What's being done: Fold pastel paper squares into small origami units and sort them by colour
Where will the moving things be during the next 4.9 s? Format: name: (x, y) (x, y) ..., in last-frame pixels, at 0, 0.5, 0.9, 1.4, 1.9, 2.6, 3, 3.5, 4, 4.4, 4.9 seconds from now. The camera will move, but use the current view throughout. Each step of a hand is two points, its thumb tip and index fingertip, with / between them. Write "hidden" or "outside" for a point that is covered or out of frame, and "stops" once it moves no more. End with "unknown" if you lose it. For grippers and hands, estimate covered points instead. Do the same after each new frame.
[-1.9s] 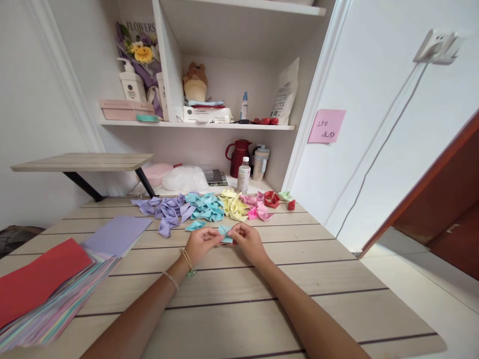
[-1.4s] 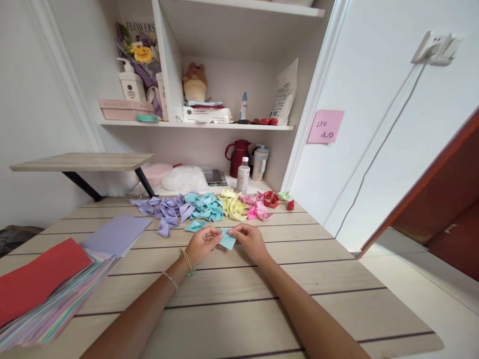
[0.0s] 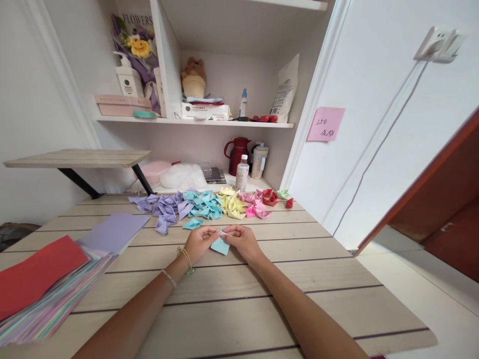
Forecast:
light blue origami unit: (221, 243) (220, 222) (217, 225) (219, 228) (221, 231) (220, 230) (220, 236) (220, 241) (219, 240) (220, 245) (219, 247)
left hand: (222, 235)/(221, 234) (218, 229)/(214, 229) (216, 228)/(213, 223) (215, 227)/(213, 230) (220, 234)/(219, 227) (219, 231)/(218, 231) (219, 234)/(221, 233) (225, 241)/(220, 231) (221, 236)/(224, 236) (223, 239)/(224, 243) (222, 236)/(223, 243)
right hand: (223, 236)/(224, 232) (225, 230)/(225, 232) (228, 228)/(225, 226) (229, 230)/(224, 230) (227, 229)/(226, 230) (225, 234)/(223, 226) (228, 236)/(222, 233) (221, 239)/(219, 236) (224, 238)/(223, 237) (228, 245)/(226, 244) (226, 249)/(226, 250)

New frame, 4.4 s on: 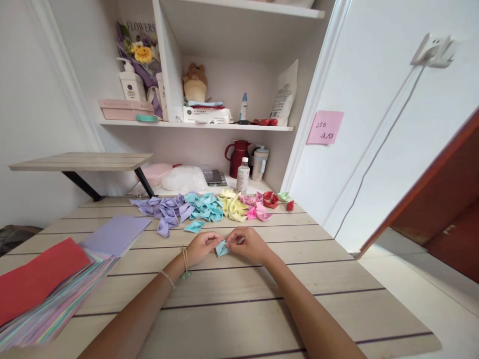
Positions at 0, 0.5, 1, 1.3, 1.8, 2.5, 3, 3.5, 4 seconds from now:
light blue origami unit: (222, 247) (221, 250) (225, 234) (225, 238) (221, 238) (221, 239) (218, 233) stops
left hand: (224, 242)/(225, 245) (224, 238)/(225, 245) (221, 237)/(222, 229) (224, 242)/(225, 231) (225, 244)/(228, 229) (224, 241)/(223, 227) (218, 230)/(219, 225) stops
right hand: (229, 248)/(227, 247) (228, 252)/(227, 253) (231, 239)/(235, 240) (226, 242)/(227, 238) (226, 243)/(227, 235) (223, 239)/(224, 241) (221, 241)/(224, 238) stops

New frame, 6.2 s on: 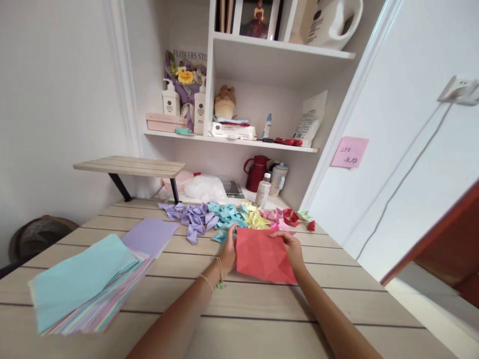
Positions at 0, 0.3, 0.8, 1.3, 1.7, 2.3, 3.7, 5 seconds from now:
red paper square: (264, 255) (276, 255) (258, 236) (252, 231) (252, 234) (257, 237) (241, 232) (253, 236)
left hand: (253, 243)/(245, 224) (259, 262)/(258, 249) (243, 239)/(229, 233) (234, 232)/(223, 232) (238, 235)/(234, 228) (244, 237)/(235, 225) (240, 235)/(239, 233) (248, 242)/(244, 235)
right hand: (274, 240)/(271, 238) (277, 243)/(274, 234) (267, 247)/(262, 242) (264, 246)/(264, 246) (258, 257)/(252, 252) (257, 257)/(255, 248) (256, 262)/(260, 228) (262, 247)/(261, 252)

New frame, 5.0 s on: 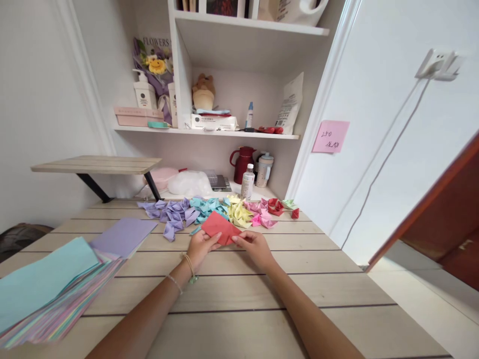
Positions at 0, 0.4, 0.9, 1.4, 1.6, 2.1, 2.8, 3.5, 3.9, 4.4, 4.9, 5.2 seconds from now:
red paper square: (221, 229) (220, 230) (224, 226) (228, 230) (223, 230) (233, 238) (231, 245) (232, 256) (232, 254) (227, 254) (233, 239) (232, 237)
left hand: (222, 235)/(220, 228) (225, 238)/(219, 228) (224, 235)/(225, 238) (228, 244)/(227, 230) (223, 237)/(220, 226) (224, 236)/(223, 239) (224, 235)/(223, 238) (228, 240)/(229, 242) (226, 242)/(225, 239) (227, 244)/(224, 240) (225, 239)/(224, 238) (223, 237)/(220, 235)
right hand: (234, 239)/(235, 244) (233, 239)/(235, 238) (233, 239)/(236, 239) (235, 239)/(233, 241) (233, 240)/(234, 231) (236, 238)/(237, 233) (235, 241)/(232, 236) (235, 250)/(226, 244) (234, 249)/(227, 242) (232, 246)/(229, 245) (242, 231)/(243, 233) (242, 232)/(241, 231)

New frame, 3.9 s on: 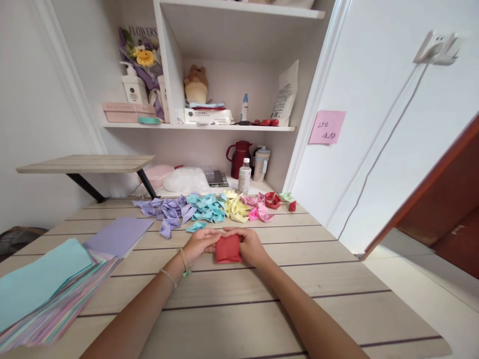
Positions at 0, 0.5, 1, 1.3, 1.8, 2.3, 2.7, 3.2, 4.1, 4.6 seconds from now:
red paper square: (228, 249) (223, 250) (229, 234) (228, 233) (223, 234) (225, 228) (225, 227) (224, 232) (226, 233) (221, 236)
left hand: (222, 237)/(221, 234) (223, 239)/(221, 236) (221, 235)/(220, 234) (219, 233)/(216, 231) (219, 232)/(217, 228) (218, 230)/(216, 224) (214, 229)/(213, 227) (217, 230)/(212, 226) (223, 237)/(223, 227) (220, 233)/(217, 232)
right hand: (230, 245)/(223, 238) (228, 242)/(225, 240) (238, 227)/(239, 228) (238, 227)/(237, 226) (233, 232)/(230, 228) (236, 231)/(233, 226) (236, 230)/(233, 227) (234, 233)/(231, 228) (232, 235)/(230, 225) (232, 235)/(227, 237)

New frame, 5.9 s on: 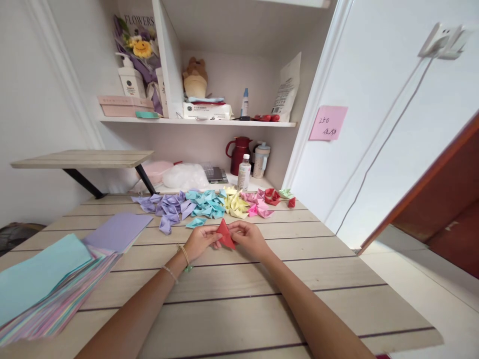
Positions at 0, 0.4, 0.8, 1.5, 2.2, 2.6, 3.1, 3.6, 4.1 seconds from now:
left hand: (224, 236)/(227, 233) (225, 237)/(227, 235) (221, 231)/(221, 230) (222, 234)/(223, 231) (232, 242)/(232, 236) (224, 237)/(228, 231) (223, 239)/(224, 231) (223, 231)/(222, 222) (228, 240)/(226, 229)

